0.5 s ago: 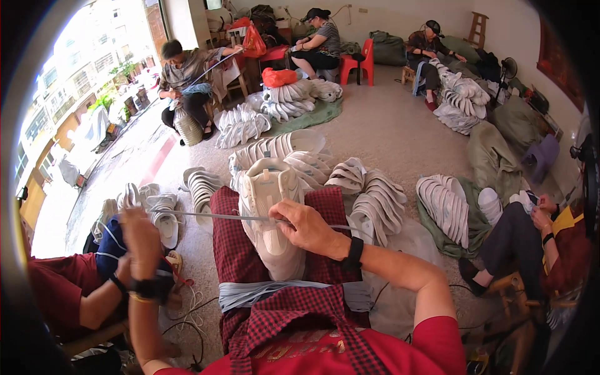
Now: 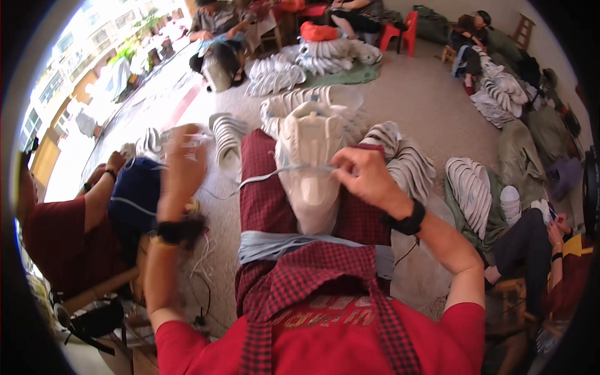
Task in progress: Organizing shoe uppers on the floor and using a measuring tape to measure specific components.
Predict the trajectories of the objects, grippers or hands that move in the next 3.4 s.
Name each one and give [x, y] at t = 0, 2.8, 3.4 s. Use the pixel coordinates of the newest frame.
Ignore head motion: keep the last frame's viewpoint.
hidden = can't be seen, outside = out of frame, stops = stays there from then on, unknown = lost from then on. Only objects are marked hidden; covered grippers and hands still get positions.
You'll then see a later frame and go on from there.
gray-blue shoelace: [281, 170] hidden [315, 168]

